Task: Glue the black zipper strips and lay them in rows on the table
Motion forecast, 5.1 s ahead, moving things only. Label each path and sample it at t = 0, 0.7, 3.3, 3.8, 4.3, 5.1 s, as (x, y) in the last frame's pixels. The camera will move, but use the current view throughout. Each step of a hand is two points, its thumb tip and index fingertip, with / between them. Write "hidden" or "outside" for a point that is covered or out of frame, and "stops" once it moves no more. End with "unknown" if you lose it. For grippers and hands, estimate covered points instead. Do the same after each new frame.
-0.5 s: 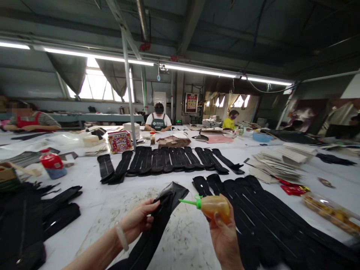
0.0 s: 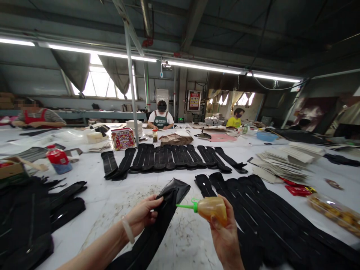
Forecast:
glue bottle with green nozzle: (211, 209) (199, 232) hidden hidden hidden (171, 222)
black zipper strip: (152, 234) (140, 229) (202, 223) stops
black zipper strip: (33, 221) (33, 221) (33, 221) (33, 221) (34, 225) (133, 246)
left hand: (166, 199)/(160, 199) (143, 207)/(141, 204) (131, 219)/(130, 213) (49, 228)/(27, 234) (36, 227)/(28, 228) (135, 250)/(136, 245)
right hand: (214, 213)/(221, 197) (205, 224)/(194, 226) unknown

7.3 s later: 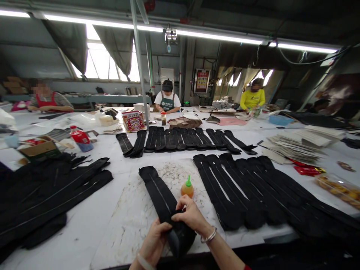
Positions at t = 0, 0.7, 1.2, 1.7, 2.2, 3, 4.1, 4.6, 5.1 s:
glue bottle with green nozzle: (187, 190) (187, 190) (188, 190) (205, 189) (208, 189) (192, 183) (184, 180) (188, 181) (192, 183)
black zipper strip: (165, 206) (166, 206) (166, 206) (162, 211) (160, 213) (159, 218) stops
left hand: (174, 225)/(172, 214) (174, 231)/(179, 207) (172, 232)/(175, 218) (165, 218)/(167, 210) (162, 218)/(164, 210) (161, 219)/(164, 212) (159, 221)/(165, 216) (157, 219)/(164, 212) (153, 215)/(160, 207)
right hand: (174, 216)/(176, 210) (171, 224)/(173, 221) (187, 196)/(193, 180) (206, 195)/(204, 181) (214, 182)/(208, 180) (191, 190)/(193, 170) (186, 189)/(180, 168) (191, 188)/(184, 168) (198, 189)/(189, 169)

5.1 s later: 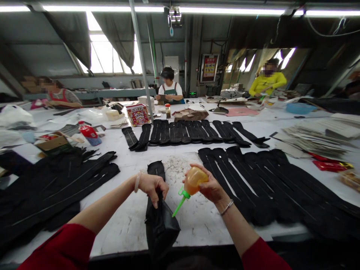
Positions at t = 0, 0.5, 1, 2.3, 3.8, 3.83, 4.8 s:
glue bottle with green nozzle: (195, 181) (200, 182) (214, 178) (226, 179) (233, 173) (233, 174) (221, 178)
black zipper strip: (160, 211) (159, 210) (166, 201) (170, 188) (171, 189) (171, 189) (170, 194)
left hand: (155, 210)/(162, 202) (154, 206)/(159, 200) (162, 191)/(162, 188) (170, 180)/(169, 179) (176, 173)/(171, 171) (176, 173)/(171, 172) (179, 172)/(173, 172)
right hand: (200, 187)/(192, 165) (207, 188)/(199, 168) (218, 180)/(213, 165) (230, 182)/(230, 163) (235, 174)/(243, 165) (235, 174)/(242, 165) (221, 179)/(229, 167)

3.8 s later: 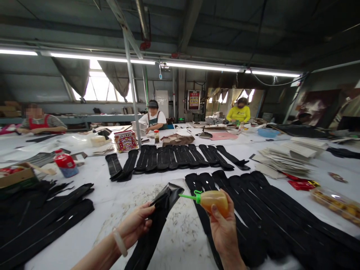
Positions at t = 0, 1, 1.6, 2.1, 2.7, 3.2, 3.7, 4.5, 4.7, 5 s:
glue bottle with green nozzle: (214, 202) (203, 208) (192, 223) (178, 220) (180, 212) stops
black zipper strip: (152, 229) (151, 236) (130, 247) (136, 237) (153, 244) (159, 238) (161, 234) (160, 232) (155, 238) (154, 243)
left hand: (158, 207)/(154, 205) (162, 204)/(156, 205) (142, 211)/(135, 210) (129, 256)/(121, 252) (153, 238)/(159, 241) (158, 234)/(170, 238) (166, 246)/(171, 247) (173, 254)/(175, 244) (167, 259)/(167, 254) (161, 260)/(164, 261)
right hand: (215, 203)/(222, 192) (202, 210)/(210, 195) (198, 214)/(188, 220) (175, 219)/(176, 214) (180, 227)/(184, 209) outside (179, 256)/(177, 262) (183, 258)/(176, 250) outside (160, 266)/(162, 254)

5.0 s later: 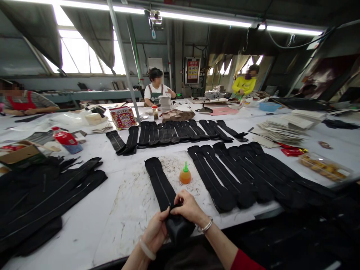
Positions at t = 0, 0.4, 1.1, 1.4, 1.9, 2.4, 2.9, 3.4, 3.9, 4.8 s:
glue bottle with green nozzle: (185, 176) (185, 176) (185, 176) (185, 176) (190, 179) (210, 183) (200, 179) (189, 181) (186, 178) (190, 177)
black zipper strip: (166, 197) (165, 197) (164, 197) (166, 200) (163, 201) (160, 203) (162, 205) (161, 206) (161, 206) (158, 204)
left hand: (173, 208)/(176, 208) (177, 216)/(176, 211) (172, 221)/(179, 205) (173, 217)/(177, 207) (167, 208)/(171, 201) (161, 205)/(168, 203) (162, 204)/(169, 203) (161, 204)/(168, 203) (161, 205)/(167, 204) (158, 202)/(163, 200)
right hand: (173, 211)/(174, 204) (171, 214)/(171, 208) (172, 213)/(177, 213) (188, 186)/(191, 177) (189, 184)/(187, 172) (214, 180)/(210, 169) (199, 178)/(199, 168) (187, 190)/(186, 168) (185, 187)/(181, 166) (194, 182)/(188, 165)

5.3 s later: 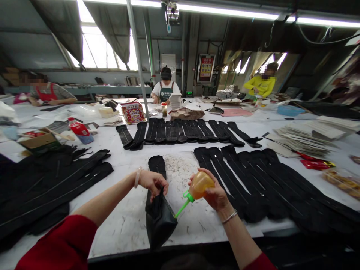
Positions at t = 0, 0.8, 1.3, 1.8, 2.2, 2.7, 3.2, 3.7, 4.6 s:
glue bottle with green nozzle: (201, 185) (225, 174) (225, 175) (229, 178) (230, 180) (238, 179) (243, 178) (238, 180) (222, 182)
black zipper strip: (159, 205) (166, 192) (168, 189) (168, 186) (168, 183) (165, 189) (169, 188) (169, 189) (164, 192)
left hand: (159, 199)/(162, 196) (164, 181)/(167, 176) (166, 180)/(170, 175) (167, 178)/(170, 172) (169, 177)/(171, 171) (171, 175)/(170, 171) (174, 174)/(172, 168) (175, 172)/(173, 167) (175, 167)/(172, 165)
right hand: (206, 190)/(200, 170) (231, 174)/(226, 161) (232, 175)/(227, 164) (235, 179)/(231, 166) (238, 182)/(234, 167) (249, 179)/(239, 166) (250, 179)/(254, 168) (242, 181)/(251, 170) (229, 178)/(221, 175)

